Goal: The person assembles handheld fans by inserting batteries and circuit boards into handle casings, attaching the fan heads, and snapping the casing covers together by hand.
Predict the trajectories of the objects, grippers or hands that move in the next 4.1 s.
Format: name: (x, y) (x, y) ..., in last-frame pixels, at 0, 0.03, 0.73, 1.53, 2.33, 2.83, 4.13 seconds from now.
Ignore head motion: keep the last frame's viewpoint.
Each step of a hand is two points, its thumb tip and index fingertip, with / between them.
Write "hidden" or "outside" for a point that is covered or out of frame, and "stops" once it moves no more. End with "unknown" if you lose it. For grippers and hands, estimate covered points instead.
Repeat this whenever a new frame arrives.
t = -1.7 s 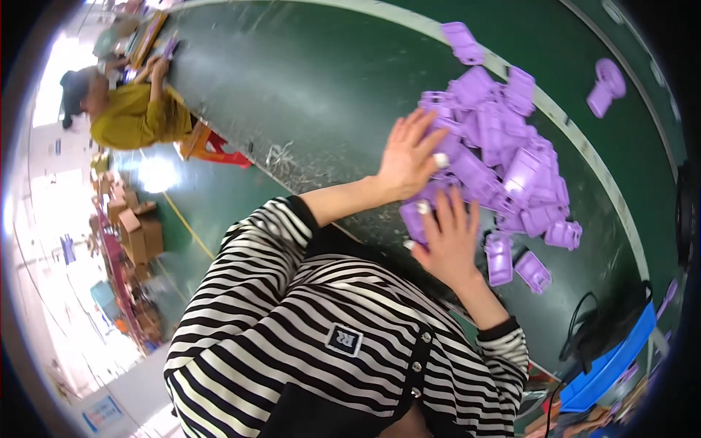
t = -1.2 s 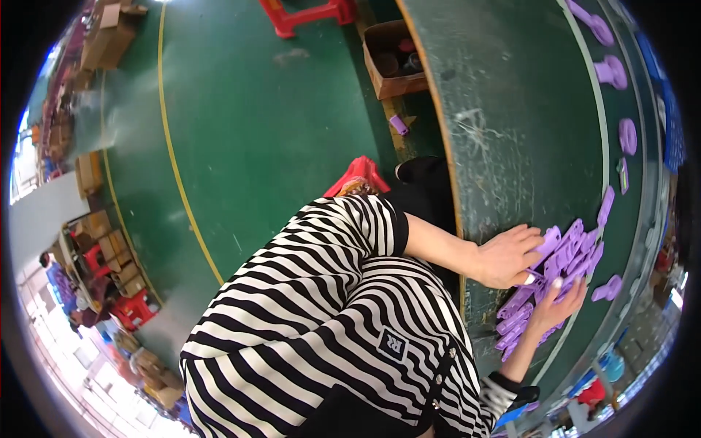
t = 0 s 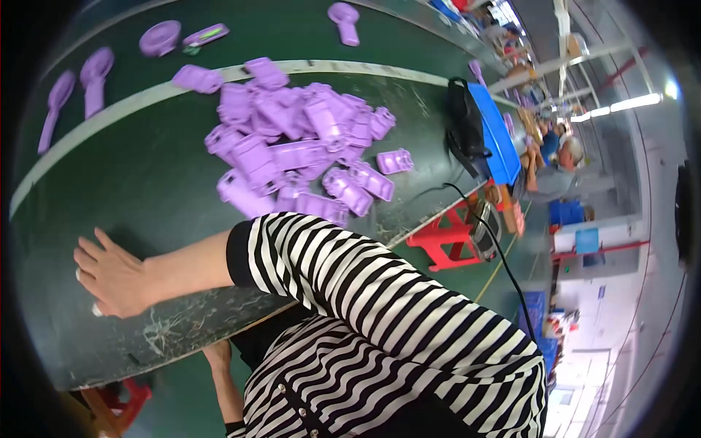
pile of purple casing covers: (298, 142) (298, 142) (298, 142) (298, 142) (314, 139) (355, 127) (365, 127)
purple fan head: (160, 38) (160, 38) (160, 38) (179, 29) (110, 199) stops
purple handle casing with battery and circuit board: (206, 35) (206, 35) (206, 35) (184, 45) (156, 214) stops
left hand: (219, 324)/(212, 319) (221, 325)/(212, 319) (275, 282)/(263, 265) (183, 10)/(183, 7) (200, 85)/(194, 64) (327, 104)/(324, 90) (115, 265)/(93, 266)
right hand: (101, 312)/(82, 269) (106, 311)/(86, 267) (472, 161)/(485, 156) (377, 184)/(373, 155) (280, 243)/(266, 220) (355, 209)/(347, 189) (291, 179)/(278, 153)

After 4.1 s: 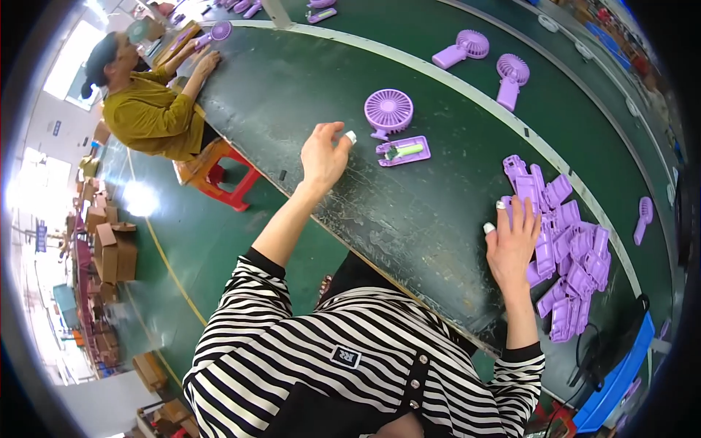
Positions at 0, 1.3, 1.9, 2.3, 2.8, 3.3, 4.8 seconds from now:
purple fan head: (389, 111) (528, 235) (538, 224) (523, 254) (498, 231) (493, 215) (491, 238)
purple handle casing with battery and circuit board: (403, 151) (449, 241) (455, 276) (453, 260) (454, 274) (447, 271) (448, 290)
left hand: (352, 137)/(337, 120) (437, 247)/(467, 229) (467, 235)/(473, 271) (467, 257)/(473, 247) (480, 261)/(479, 257) (474, 241)/(475, 244) (471, 258)/(475, 274)
right hand: (493, 230)/(502, 206) (535, 246)/(536, 230) (547, 247)/(546, 224) (531, 270)/(536, 242) (511, 245)/(515, 223) (476, 275)/(483, 265) (472, 277)/(473, 267)

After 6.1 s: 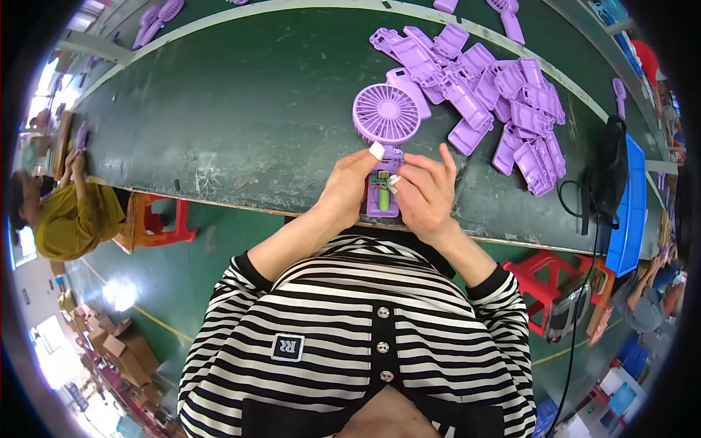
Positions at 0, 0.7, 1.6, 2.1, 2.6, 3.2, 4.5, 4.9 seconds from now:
purple fan head: (386, 114) (369, 118) (366, 120) (367, 123) (365, 127) (370, 132) (377, 124) (362, 109)
purple handle casing with battery and circuit board: (382, 191) (370, 194) (365, 197) (368, 202) (368, 204) (370, 206) (378, 199) (372, 182)
left hand: (377, 149)/(393, 154) (354, 145)/(373, 154) (350, 146)/(371, 154) (356, 156)/(372, 163) (366, 172)/(375, 172) (367, 177)/(377, 175) (371, 152)/(385, 167) (367, 151)/(374, 151)
right hand: (398, 186)/(399, 179) (393, 161)/(389, 153) (388, 164)/(384, 159) (386, 180)/(383, 172) (381, 190)/(381, 179) (389, 189)/(384, 180) (398, 176)/(392, 169) (393, 171)/(391, 153)

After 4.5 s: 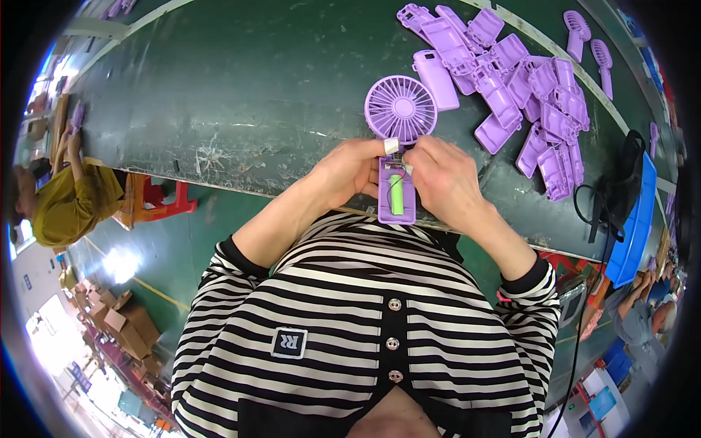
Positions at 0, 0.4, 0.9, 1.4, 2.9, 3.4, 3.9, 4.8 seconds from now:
purple fan head: (401, 109) (384, 90) (365, 80) (368, 57) (379, 87) (379, 91) (383, 92) (376, 93)
purple handle casing with battery and circuit board: (396, 192) (390, 172) (388, 157) (391, 137) (382, 171) (388, 171) (398, 186) (399, 176)
purple casing cover: hidden hidden (502, 96) (502, 96) (499, 95) (502, 71) (404, 152) (424, 172)
left hand: (393, 140)/(406, 156) (388, 138)/(394, 137) (383, 130)/(386, 125) (381, 111)/(386, 106) (377, 133)/(387, 138) (380, 134)/(388, 140) (391, 138)/(397, 141) (385, 120)/(403, 138)
right hand: (420, 168)/(414, 161) (415, 163)/(415, 144) (401, 150)/(403, 142) (410, 119)/(429, 119) (502, 120)/(509, 87) (511, 107)/(508, 77) (435, 155)/(424, 128) (424, 193)/(436, 154)

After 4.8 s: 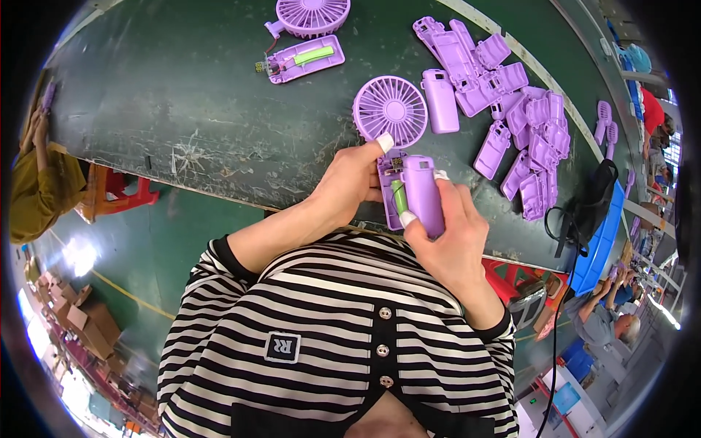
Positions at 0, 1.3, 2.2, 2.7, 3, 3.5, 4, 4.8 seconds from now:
purple fan head: (390, 112) (387, 104) (407, 106) (406, 54) outside outside stops
purple handle casing with battery and circuit board: (395, 196) (396, 191) (414, 195) (404, 157) outside outside stops
purple fan head: (312, 13) (312, 13) (312, 13) (312, 13) (312, 13) (312, 13) (312, 13) (368, 57)
purple handle casing with battery and circuit board: (306, 59) (306, 59) (306, 59) (306, 59) (306, 59) (306, 59) (306, 59) (284, 131)
purple casing cover: (423, 195) (400, 186) (413, 189) (402, 154) outside outside stops
left hand: (389, 138)/(400, 156) (396, 151)/(401, 154) (411, 177)/(416, 147) (395, 121)/(402, 109) outside outside (348, 121)/(344, 81) (275, 143)/(246, 95)
right hand: (421, 216)/(438, 180) (397, 201)/(422, 172) (393, 193)/(392, 170) (396, 153)/(371, 152) (362, 161)/(367, 142) (380, 143)/(375, 129) (366, 31)/(386, 3) (371, 55)/(405, 17)

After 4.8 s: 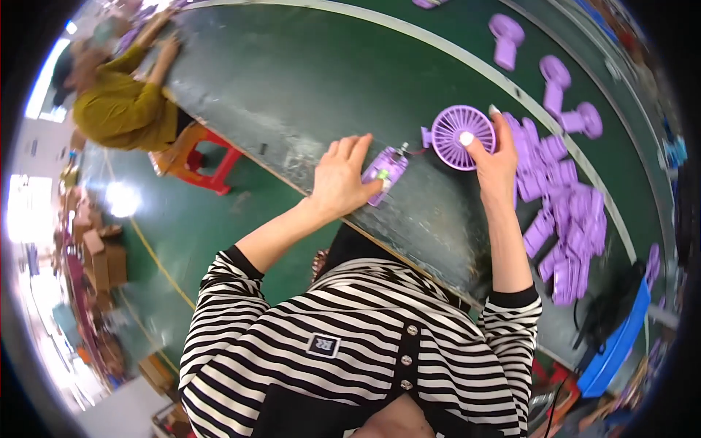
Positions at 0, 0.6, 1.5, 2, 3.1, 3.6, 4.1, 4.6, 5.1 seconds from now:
purple fan head: (462, 137) (540, 233) (496, 205) (484, 192) (481, 175) (471, 178) stops
purple handle casing with battery and circuit board: (384, 174) (454, 225) (446, 243) (434, 234) (448, 235) (444, 241) stops
left hand: (377, 179)/(369, 134) (454, 203)/(471, 217) (474, 232)/(471, 232) (466, 214)/(459, 223) (460, 199)/(467, 213) (453, 193)/(460, 205) (453, 191)/(464, 203) (455, 190)/(465, 205) (450, 197)/(459, 207)
right hand: (464, 136)/(492, 112) (554, 228)/(552, 202) (506, 182)/(503, 174) (473, 256)/(474, 243) (462, 241)/(468, 234) (476, 226)/(479, 216) (478, 221)/(479, 212) (477, 222)/(476, 213) (471, 231)/(469, 219)

